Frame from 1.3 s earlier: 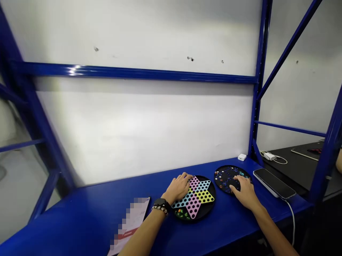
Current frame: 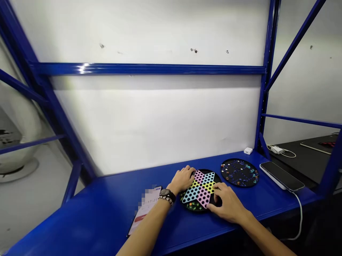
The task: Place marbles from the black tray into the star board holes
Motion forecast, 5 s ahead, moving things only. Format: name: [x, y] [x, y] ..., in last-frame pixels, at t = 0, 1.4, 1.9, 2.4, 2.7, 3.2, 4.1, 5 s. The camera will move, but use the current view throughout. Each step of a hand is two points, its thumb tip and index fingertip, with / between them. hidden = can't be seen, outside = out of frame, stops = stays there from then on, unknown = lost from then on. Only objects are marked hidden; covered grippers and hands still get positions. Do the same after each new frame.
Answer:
left hand: [192, 175]/[195, 172] [193, 173]/[190, 180] [192, 169]/[188, 177] [218, 171]/[217, 174] [218, 181]/[220, 170] [177, 186]/[180, 186] unknown
right hand: [209, 206]/[216, 205] [208, 213]/[215, 203] [210, 197]/[216, 192] [213, 167]/[213, 174] [216, 163]/[218, 172] [233, 167]/[235, 169] [230, 168]/[233, 169] [229, 169]/[233, 168]

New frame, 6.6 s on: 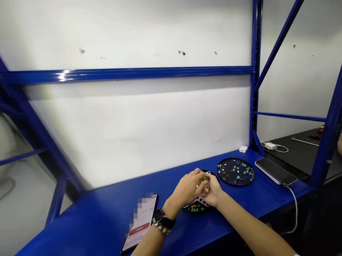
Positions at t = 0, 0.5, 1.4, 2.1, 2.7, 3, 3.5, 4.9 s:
round star checkers board: [200, 198] [200, 198] [200, 198] [200, 198] [200, 198] [200, 198] [201, 190] [193, 185]
left hand: [204, 180]/[207, 180] [181, 203]/[183, 203] [193, 176]/[195, 174] [201, 171]/[202, 173] [211, 169]/[213, 170] [220, 174]/[224, 173] [193, 208]/[193, 207] [179, 184]/[178, 184]
right hand: [202, 174]/[203, 178] [204, 176]/[205, 179] [211, 164]/[216, 172] [234, 155]/[229, 163] [250, 152]/[241, 154] [245, 152]/[237, 155] [237, 155]/[231, 161] [194, 211]/[195, 203]

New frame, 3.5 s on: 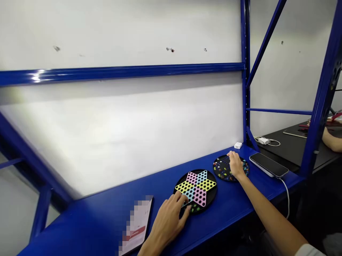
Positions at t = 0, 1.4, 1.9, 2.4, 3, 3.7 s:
round star checkers board: [195, 189] [189, 184] stops
left hand: [190, 207]/[190, 206] [176, 185]/[175, 185] unknown
right hand: [231, 152]/[226, 158] [192, 210]/[192, 202] [193, 209]/[194, 202] [194, 209]/[194, 202] [194, 205]/[195, 202] [199, 172]/[192, 186]

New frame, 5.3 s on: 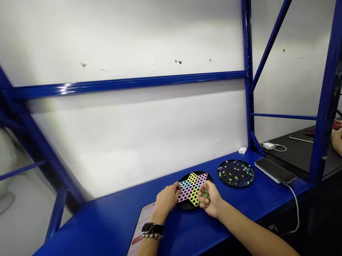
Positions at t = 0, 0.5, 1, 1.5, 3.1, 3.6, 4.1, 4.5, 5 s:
round star checkers board: [193, 189] [193, 189] [193, 189] [193, 189] [185, 183] [187, 185] [190, 179] [204, 174] [193, 208]
left hand: [177, 190]/[179, 190] [174, 199]/[179, 197] [186, 180]/[187, 182] [181, 182]/[184, 181] unknown
right hand: [204, 182]/[202, 188] [203, 182]/[202, 188] [200, 183]/[198, 191] [220, 161]/[227, 169] [191, 191]/[176, 183] [197, 198]/[181, 194] [200, 189]/[188, 181] [217, 161]/[219, 156] [206, 182]/[205, 179]

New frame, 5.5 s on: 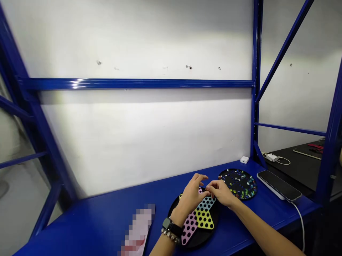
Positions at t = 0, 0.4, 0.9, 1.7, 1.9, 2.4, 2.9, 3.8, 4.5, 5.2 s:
left hand: [209, 189]/[209, 180] [198, 203]/[197, 190] [194, 194]/[198, 194] [196, 196]/[198, 199] [195, 196]/[198, 199] [195, 198]/[198, 199] [195, 198]/[198, 200] [196, 199]/[199, 202] stops
right hand: [205, 184]/[207, 192] [236, 181]/[236, 185] [193, 223]/[190, 204] [242, 183]/[239, 183] [249, 187]/[243, 186] [245, 190]/[242, 189] unknown

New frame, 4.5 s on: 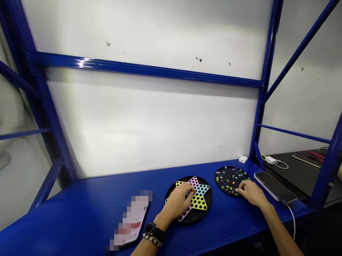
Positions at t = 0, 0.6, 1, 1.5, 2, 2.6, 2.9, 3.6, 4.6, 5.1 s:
few green marbles: hidden [253, 180] hidden hidden hidden hidden hidden hidden [201, 182] [201, 182]
right hand: [237, 188]/[241, 191] [248, 170]/[247, 173] [226, 177]/[226, 182] [225, 186]/[224, 186] [222, 184]/[221, 185] [240, 160]/[239, 164] [239, 173]/[237, 169] [199, 183]/[199, 181] [208, 167]/[208, 169] [253, 183]/[245, 179]

